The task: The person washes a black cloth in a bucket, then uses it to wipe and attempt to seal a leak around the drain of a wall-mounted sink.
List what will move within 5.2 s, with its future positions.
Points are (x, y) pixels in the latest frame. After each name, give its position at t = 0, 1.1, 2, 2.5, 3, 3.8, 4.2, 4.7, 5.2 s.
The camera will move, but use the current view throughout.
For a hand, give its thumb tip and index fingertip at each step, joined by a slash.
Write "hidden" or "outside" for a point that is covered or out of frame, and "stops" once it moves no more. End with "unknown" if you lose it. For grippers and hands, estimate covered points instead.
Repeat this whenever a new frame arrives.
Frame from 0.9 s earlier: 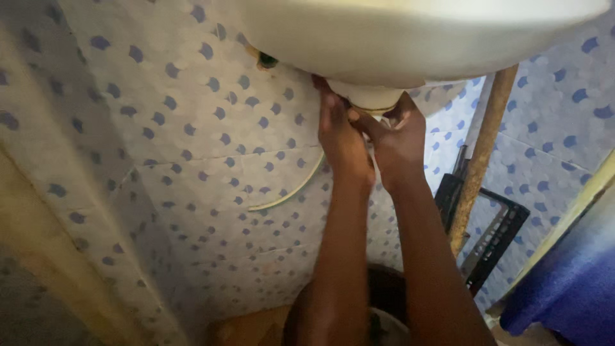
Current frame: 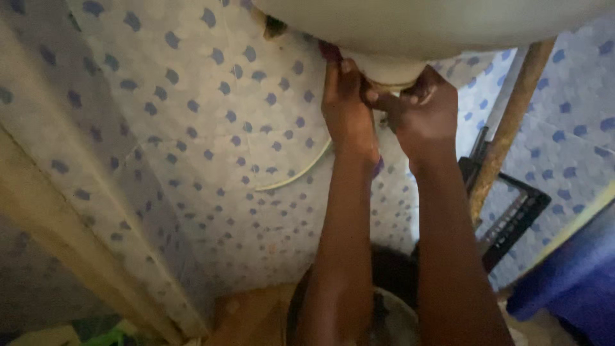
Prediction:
small dark cloth: (331, 52) (352, 56) (390, 67) (392, 78) (356, 59) (372, 69) (368, 70) (348, 51) (347, 50)
left hand: (346, 63)/(348, 47) (381, 91)/(356, 62) (441, 111)/(404, 69) (385, 74)/(372, 63) (398, 82)/(378, 64) (389, 107)/(352, 65) (390, 94)/(356, 61) (352, 62)/(350, 59) (361, 64)/(347, 37)
right hand: (368, 94)/(384, 68) (419, 84)/(411, 59) (445, 84)/(418, 63) (410, 63)/(412, 54) (409, 79)/(413, 59) (424, 73)/(406, 59) (430, 69)/(407, 64) (435, 64)/(413, 55) (432, 63)/(417, 52)

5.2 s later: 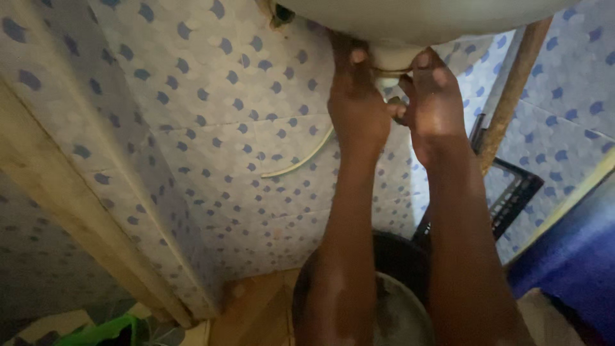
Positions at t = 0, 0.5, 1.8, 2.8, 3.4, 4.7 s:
small dark cloth: (344, 40) (340, 38) (370, 60) (415, 59) (432, 55) (419, 77)
left hand: (357, 53)/(344, 29) (370, 56)/(348, 34) (408, 73)/(365, 47) (404, 66)/(377, 55) (406, 62)/(385, 57) (404, 74)/(387, 80)
right hand: (423, 52)/(410, 42) (424, 53)/(406, 45) (416, 78)/(405, 70) (419, 73)/(427, 75) (429, 59)/(442, 60) (437, 74)/(446, 74)

